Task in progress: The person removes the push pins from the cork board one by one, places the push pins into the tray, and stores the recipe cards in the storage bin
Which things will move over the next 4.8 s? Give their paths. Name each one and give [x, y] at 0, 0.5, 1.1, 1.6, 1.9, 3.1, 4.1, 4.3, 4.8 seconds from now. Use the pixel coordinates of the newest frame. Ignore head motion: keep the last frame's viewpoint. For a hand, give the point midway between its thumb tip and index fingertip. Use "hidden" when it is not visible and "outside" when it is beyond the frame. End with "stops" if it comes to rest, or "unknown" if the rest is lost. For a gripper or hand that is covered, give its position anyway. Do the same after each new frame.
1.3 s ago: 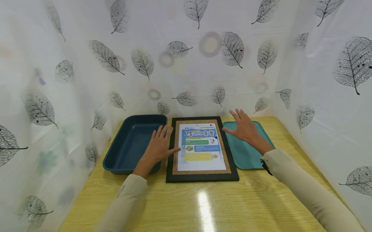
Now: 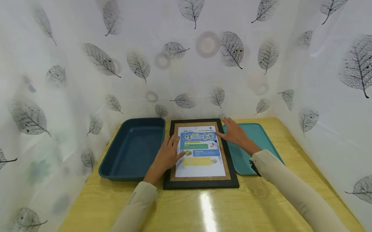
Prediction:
left hand: [182, 144] [183, 146] [183, 150] stops
right hand: [219, 126] [212, 125] [207, 128] [204, 130] [202, 130] [196, 129] stops

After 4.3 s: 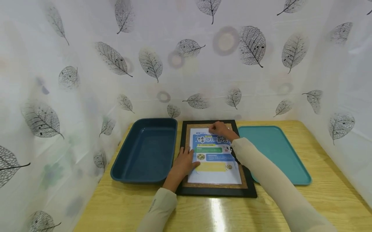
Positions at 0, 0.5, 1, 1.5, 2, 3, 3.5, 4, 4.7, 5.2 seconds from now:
pale push pin: [209, 130] [211, 129] [220, 127] [230, 127] [239, 128] [241, 130] [241, 129] hidden hidden hidden
right hand: [210, 132] [210, 130] [220, 129] [231, 129] [239, 130] [242, 131] [242, 131] [238, 130] [236, 130] [232, 130]

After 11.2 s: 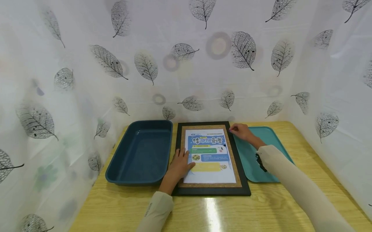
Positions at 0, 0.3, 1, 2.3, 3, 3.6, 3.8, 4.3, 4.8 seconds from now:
blue push pin: [230, 130] [232, 130] [234, 134] [235, 135] hidden hidden hidden hidden hidden
right hand: [230, 130] [233, 131] [236, 135] [237, 137] [235, 138] [229, 141] [227, 143] [225, 145] [225, 146]

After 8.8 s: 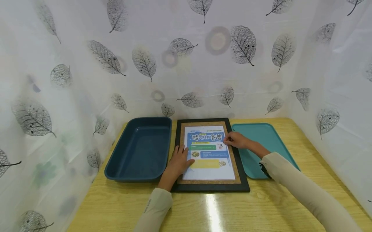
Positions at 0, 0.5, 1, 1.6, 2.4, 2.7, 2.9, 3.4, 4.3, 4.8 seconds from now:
black push pin: [224, 142] [224, 141] [224, 141] [227, 139] [237, 134] [238, 135] [238, 136] [238, 140] stops
right hand: [225, 144] [225, 143] [225, 143] [227, 140] [238, 135] [239, 136] [239, 137] [238, 140] [239, 141] [236, 140]

